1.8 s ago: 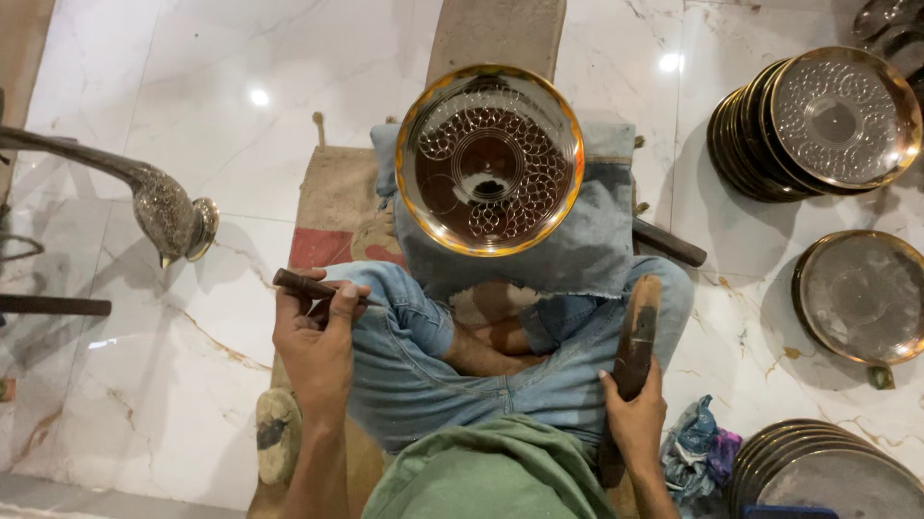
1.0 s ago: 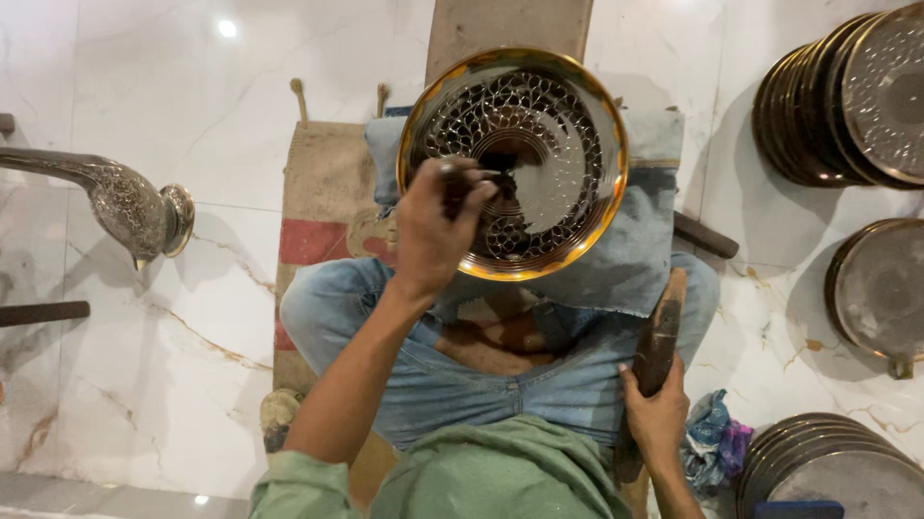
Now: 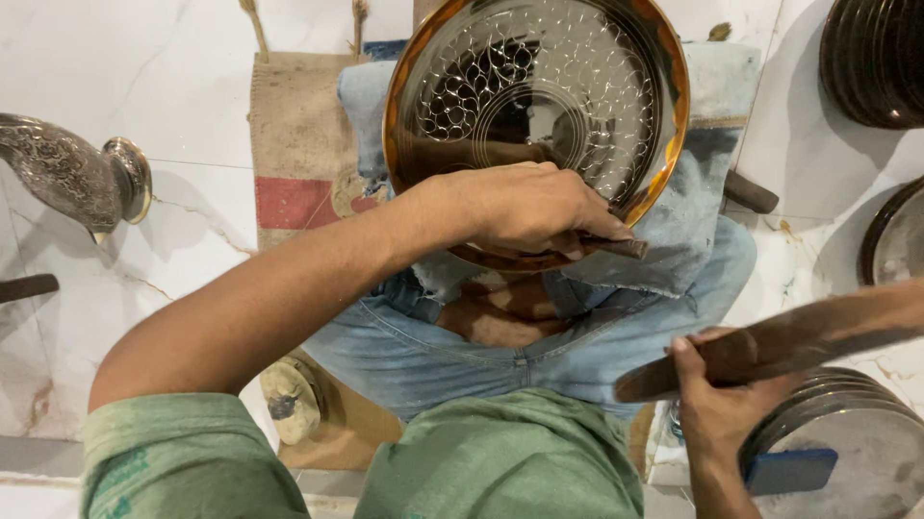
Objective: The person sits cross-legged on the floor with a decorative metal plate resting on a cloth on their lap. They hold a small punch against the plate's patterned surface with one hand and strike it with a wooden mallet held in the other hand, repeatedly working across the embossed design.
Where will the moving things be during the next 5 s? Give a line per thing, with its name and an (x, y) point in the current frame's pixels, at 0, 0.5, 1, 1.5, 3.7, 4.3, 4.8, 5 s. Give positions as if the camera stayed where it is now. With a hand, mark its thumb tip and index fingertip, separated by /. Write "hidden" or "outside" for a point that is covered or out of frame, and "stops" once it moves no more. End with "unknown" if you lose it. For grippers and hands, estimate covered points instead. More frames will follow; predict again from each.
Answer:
small metal punch: (603, 242) (572, 221) (523, 229) (569, 214) (492, 234) (552, 211) (608, 260) (616, 223)
long wooden mallet: (794, 339) (721, 285) (855, 142) (784, 201) hidden (725, 183) (787, 317) (714, 341)
left hand: (577, 261)/(639, 236) (561, 233)/(578, 199) (551, 235)/(521, 220) (573, 245)/(582, 198) (523, 233)/(493, 218) (557, 238)/(561, 197) (583, 273)/(621, 244) (599, 259)/(634, 218)
right hand: (672, 338)/(707, 337) (714, 336)/(764, 244) (754, 197)/(846, 55) (817, 247)/(758, 135) unknown

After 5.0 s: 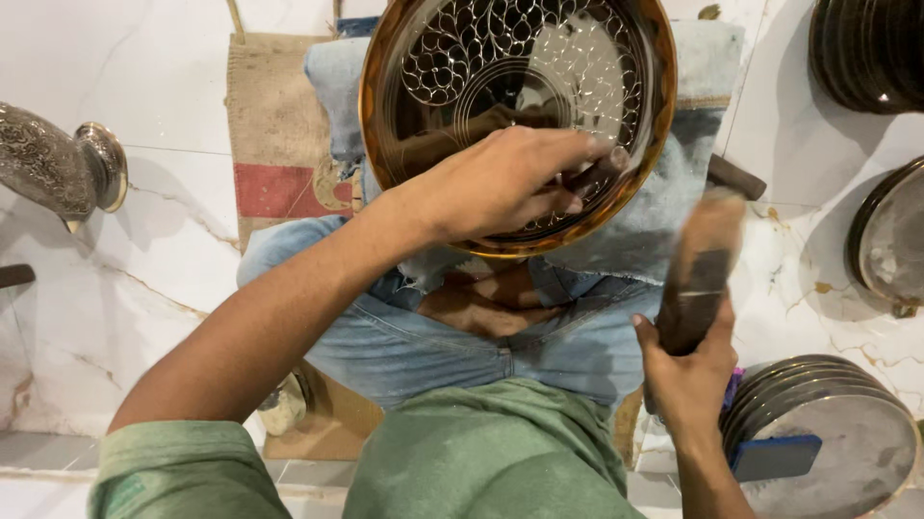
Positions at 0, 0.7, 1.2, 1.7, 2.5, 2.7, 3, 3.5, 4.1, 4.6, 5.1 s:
small metal punch: (589, 176) (580, 180) (500, 163) (461, 198) (537, 160) (560, 181) (562, 174) (588, 191) (504, 147) (453, 177) (452, 174)
long wooden mallet: (693, 303) (700, 244) (659, 128) (584, 66) (741, 132) (796, 169) (687, 276) (762, 312) (724, 128) (704, 150) (675, 130)
left hand: (572, 214)/(607, 170) (555, 199)/(602, 162) (511, 187)/(498, 143) (494, 192)/(461, 185) (533, 186)/(548, 145) (553, 201)/(578, 161) (566, 195)/(595, 157) (544, 194)/(619, 171) (516, 168)/(513, 123) (482, 168)/(455, 158) (477, 165)/(451, 160)
right hand: (641, 318)/(719, 276) (691, 268)/(763, 210) (740, 203)/(648, 84) (625, 146)/outside (730, 199)/(741, 97) (705, 245)/(766, 175) (655, 300)/(726, 251) (679, 291)/(785, 279) (724, 203)/(737, 60) (652, 160)/(517, 64) (606, 147)/(479, 46)

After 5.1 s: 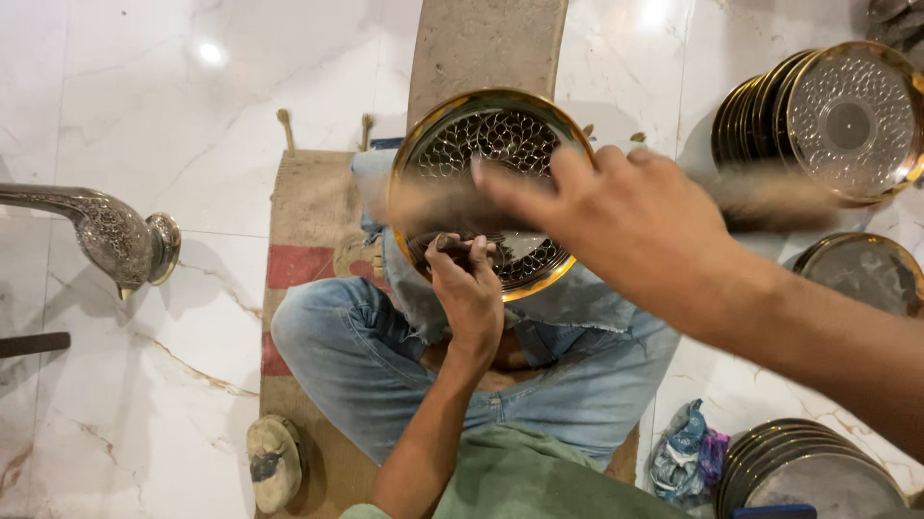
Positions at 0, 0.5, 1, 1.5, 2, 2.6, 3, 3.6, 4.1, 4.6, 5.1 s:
small metal punch: (462, 247) (491, 217) (534, 227) (552, 233) (548, 229) (470, 228) (462, 247) (469, 231) (498, 210) (235, 310) (283, 390)
long wooden mallet: (606, 199) (588, 177) (657, 226) (653, 292) (664, 273) (644, 209) (646, 229) (574, 203) (616, 176) (627, 262) (602, 241)
left hand: (481, 240)/(461, 236) (499, 231)/(495, 208) (531, 246)/(541, 214) (539, 249)/(572, 218) (534, 245)/(565, 217) (483, 231)/(471, 216) (480, 237)/(465, 232) (489, 231)/(478, 228) (507, 225)/(503, 200) (256, 302)/(261, 300) (290, 365)/(295, 349)
right hand: (568, 213)/(486, 154) (633, 221)/(578, 138) (645, 270)/(663, 200) (623, 326)/(685, 278) (629, 302)/(688, 247) (589, 215)/(508, 145) (583, 230)/(489, 189) (600, 214)/(507, 166) (632, 218)/(591, 141) (587, 283)/(639, 231) (565, 258)/(615, 206)

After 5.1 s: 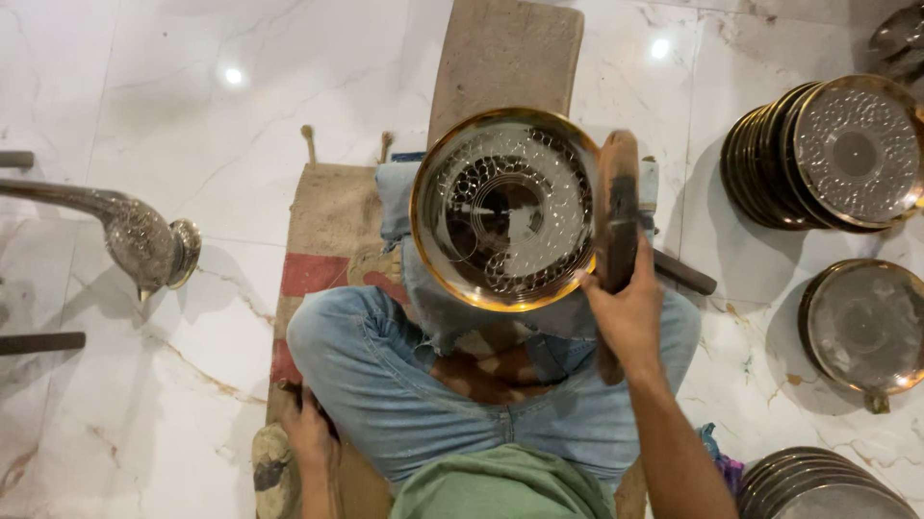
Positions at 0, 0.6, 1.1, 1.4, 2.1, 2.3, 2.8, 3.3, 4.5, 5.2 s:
small metal punch: (294, 395) (288, 389) (285, 378) (293, 392) (230, 205) (418, 215) (520, 222) (530, 225) (553, 254) (484, 218)
long wooden mallet: (616, 252) (624, 230) (624, 230) (628, 234) (711, 238) (759, 312) (687, 228) (678, 238) (701, 275) (707, 319)
left hand: (303, 370)/(308, 355) (295, 368)/(303, 359) (295, 356)/(305, 351) (278, 369)/(286, 349) (260, 199)/(258, 201) (429, 225)/(428, 192) (529, 244)/(520, 203) (538, 250)/(540, 208) (540, 277)/(566, 243) (505, 233)/(490, 201)
right hand: (579, 269)/(629, 218) (590, 253)/(636, 199) (589, 253)/(640, 201) (589, 257)/(640, 208) (644, 269)/(720, 229) (657, 279)/(753, 252) (642, 291)/(705, 220) (671, 246)/(663, 162) (658, 321)/(691, 257) (656, 348)/(735, 307)

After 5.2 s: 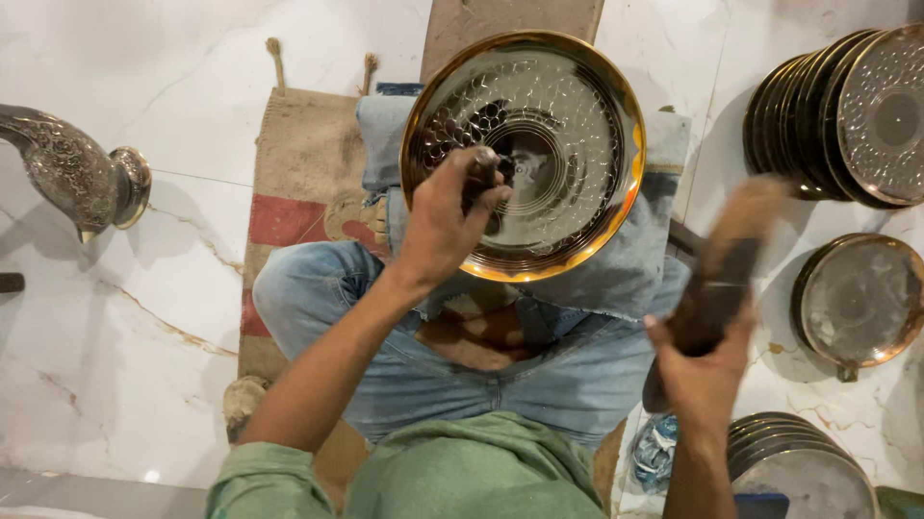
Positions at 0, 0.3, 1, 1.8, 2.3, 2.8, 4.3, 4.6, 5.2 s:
small metal punch: (485, 170) (538, 165) (595, 205) (532, 173) (540, 173) (581, 190) (503, 188) (552, 184) (586, 229)
long wooden mallet: (715, 296) (789, 304) (670, 265) (681, 180) (732, 171) (703, 221) (652, 204) (791, 190) (684, 296)
left hand: (508, 190)/(493, 151) (553, 191)/(554, 141) (570, 219)/(619, 189) (542, 198)/(541, 158) (544, 194)/(545, 152) (565, 213)/(595, 174) (531, 202)/(518, 168) (555, 208)/(561, 160) (556, 233)/(607, 214)
right hand: (656, 322)/(746, 285) (690, 280)/(826, 266) (650, 305)/(722, 252) (698, 249)/(702, 155) (643, 232)/(745, 140) (697, 269)/(754, 206) (671, 222)/(656, 134) (705, 231)/(808, 159) (641, 324)/(704, 293)

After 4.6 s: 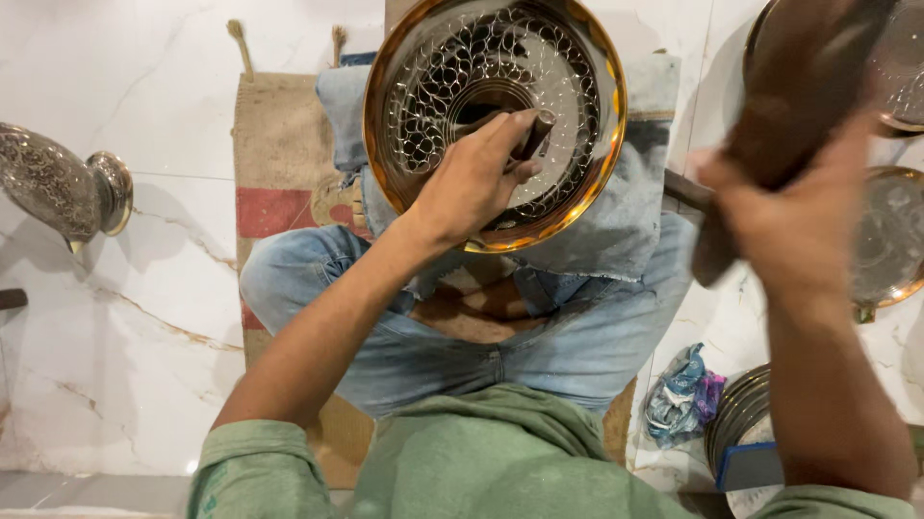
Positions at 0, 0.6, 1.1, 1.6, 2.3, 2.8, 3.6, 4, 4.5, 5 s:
small metal punch: (531, 138) (573, 184) (545, 158) (478, 161) (549, 160) (570, 211) (477, 169) (538, 161) (552, 179) (571, 234)
long wooden mallet: (787, 115) (682, 245) (661, 209) (648, 156) (720, 174) (656, 281) (617, 108) (731, 133) (670, 231) (659, 303)
left hand: (537, 164)/(538, 112) (542, 191)/(593, 165) (538, 187)/(563, 142) (499, 173)/(479, 157) (545, 185)/(562, 139) (544, 226)/(587, 206) (497, 184)/(480, 157) (539, 193)/(548, 134) (544, 208)/(573, 161) (541, 245)/(590, 233)
right hand: (697, 172)/(805, 79) (640, 278)/(703, 239) (660, 245)/(713, 174) (650, 175)/(596, 68) (698, 220)/(736, 144) (622, 306)/(671, 282) (644, 179)/(594, 65) (653, 198)/(762, 108) (664, 266)/(707, 199) (607, 325)/(647, 307)

